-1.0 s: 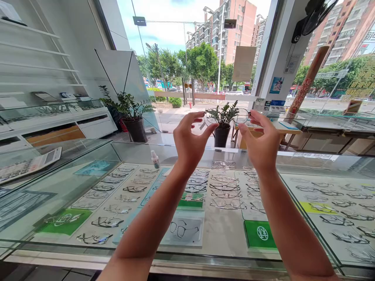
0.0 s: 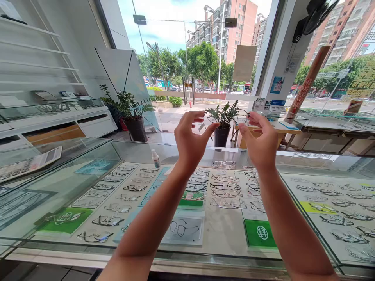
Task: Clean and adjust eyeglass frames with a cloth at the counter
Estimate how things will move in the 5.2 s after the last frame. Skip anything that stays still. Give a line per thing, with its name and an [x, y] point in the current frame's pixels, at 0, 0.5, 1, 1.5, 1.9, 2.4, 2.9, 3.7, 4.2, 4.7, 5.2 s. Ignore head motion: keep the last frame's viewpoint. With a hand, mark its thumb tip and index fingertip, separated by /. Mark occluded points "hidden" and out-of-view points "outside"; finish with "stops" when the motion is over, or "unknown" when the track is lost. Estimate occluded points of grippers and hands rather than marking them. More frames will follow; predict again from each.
black thin-rimmed eyeglasses: [227, 117] [228, 116] [227, 117] [225, 117] [227, 116] [226, 116] [223, 117] [221, 118] [222, 118] [221, 118] [222, 125]
left hand: [219, 124]/[206, 115] [218, 123]/[208, 116] [220, 124]/[206, 117] [221, 124]/[207, 115] [220, 125]/[207, 115] [218, 125]/[203, 114] [217, 123]/[200, 114] [215, 125]/[198, 115] [218, 126]/[201, 115] [219, 126]/[202, 114] [224, 133]/[213, 117]
right hand: [240, 125]/[248, 112] [242, 124]/[250, 110] [242, 125]/[248, 112] [239, 126]/[246, 114] [240, 125]/[249, 113] [237, 125]/[248, 112] [235, 126]/[244, 113] [234, 127]/[242, 114] [249, 117]/[242, 116] [250, 117]/[240, 116] [237, 128]/[234, 127]

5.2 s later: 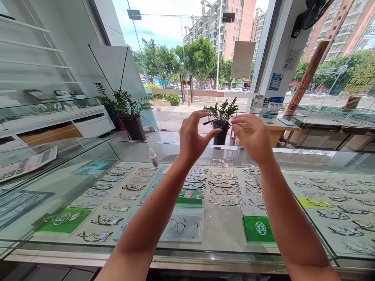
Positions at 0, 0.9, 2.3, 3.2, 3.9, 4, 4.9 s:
black thin-rimmed eyeglasses: [219, 123] [228, 135] [236, 163] [235, 163] [223, 162] stops
left hand: [221, 131]/[210, 115] [226, 137]/[216, 117] [225, 159]/[226, 162] [222, 165]/[224, 169] [222, 162]/[224, 165] [223, 158]/[229, 158] [218, 170]/[220, 166]
right hand: [234, 125]/[231, 124] [228, 133]/[228, 137] [245, 120]/[245, 127] [234, 120]/[235, 130] [233, 123]/[235, 134] [233, 124]/[234, 135] [224, 166]/[226, 171]

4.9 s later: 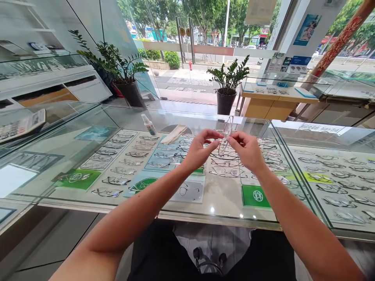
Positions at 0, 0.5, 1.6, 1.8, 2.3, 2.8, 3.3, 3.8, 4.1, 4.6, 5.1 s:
rose-gold wire eyeglasses: [227, 133] [222, 134] [223, 131] [217, 127] [201, 120] [214, 124] [218, 128] [220, 133] [220, 134] [234, 128] [238, 129]
left hand: [221, 142]/[222, 137] [223, 141]/[221, 144] [222, 142]/[219, 140] [219, 137]/[215, 136] [209, 128]/[203, 128] [218, 137]/[214, 133] [218, 141]/[218, 138] [224, 145]/[219, 140] [225, 147]/[217, 138] [169, 116]/[155, 107] [159, 122]/[153, 121]
right hand: [228, 138]/[229, 144] [224, 141]/[225, 146] [228, 139]/[228, 145] [230, 138]/[232, 144] [227, 139]/[228, 148] [222, 148]/[219, 131] [242, 133]/[246, 114] [216, 153]/[215, 137] [217, 152]/[215, 140] [225, 143]/[226, 129] [231, 138]/[230, 130]

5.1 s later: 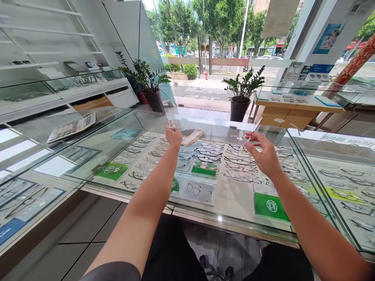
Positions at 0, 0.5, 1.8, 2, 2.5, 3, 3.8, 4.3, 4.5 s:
rose-gold wire eyeglasses: [253, 134] [248, 135] [248, 139] [248, 139] [248, 136] [247, 135] [246, 136] stops
small spray bottle: [172, 125] [213, 132] [229, 145] [228, 142] [189, 133] [166, 127] stops
left hand: [179, 126]/[175, 125] [203, 115]/[213, 138] [235, 144]/[228, 154] [229, 137]/[227, 149] unknown
right hand: [246, 142]/[244, 135] [243, 144]/[237, 145] [246, 142]/[238, 138] [246, 142]/[238, 138] [248, 141]/[240, 137] [249, 140]/[240, 137] [247, 141]/[239, 137] stops

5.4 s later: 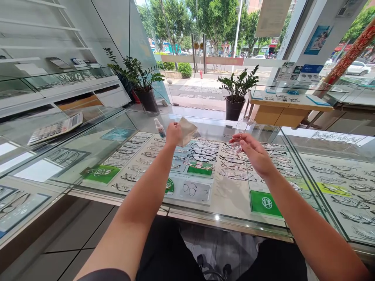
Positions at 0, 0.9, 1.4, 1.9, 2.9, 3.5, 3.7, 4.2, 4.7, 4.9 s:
rose-gold wire eyeglasses: [241, 133] [233, 139] [228, 142] [230, 140] [228, 144] [228, 144] [229, 143] [231, 140] stops
beige cleaning cloth: [186, 131] [218, 136] [219, 138] [225, 141] [225, 141] [227, 141] [232, 138] stops
left hand: [179, 124]/[180, 126] [208, 121]/[206, 125] [216, 125]/[211, 128] [225, 136]/[218, 138] [228, 137]/[221, 137] [229, 135]/[225, 145] [228, 135]/[225, 142] [234, 141]/[234, 142] [232, 139]/[234, 138] [231, 137]/[233, 139]
right hand: [241, 140]/[233, 138] [235, 145]/[227, 144] [231, 150]/[223, 150] [234, 145]/[225, 145] [226, 154]/[220, 156] [225, 156]/[219, 158] [228, 151]/[220, 158] [230, 147]/[224, 157] stops

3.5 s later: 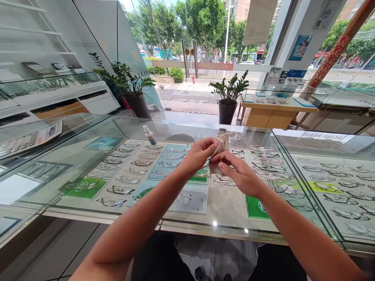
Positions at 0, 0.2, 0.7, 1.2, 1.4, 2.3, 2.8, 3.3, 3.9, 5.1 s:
beige cleaning cloth: [220, 148] [224, 145] [226, 141] [226, 141] [224, 143] [222, 146] [221, 147] [219, 149] [218, 152] [219, 154]
left hand: [222, 141]/[218, 151] [221, 142]/[218, 148] [227, 147]/[227, 148] [225, 145]/[227, 144] [224, 144]/[226, 145] [226, 151]/[227, 146] [226, 148]/[223, 151] [228, 150]/[223, 149] [219, 143]/[222, 152] [221, 144]/[222, 150]
right hand: [218, 163]/[213, 165] [221, 157]/[213, 165] [223, 153]/[218, 163] [225, 153]/[217, 163] [225, 153]/[217, 162] [225, 155]/[221, 165] [225, 155]/[223, 166] [223, 156]/[220, 167] [226, 154]/[223, 165] [228, 153]/[225, 163]

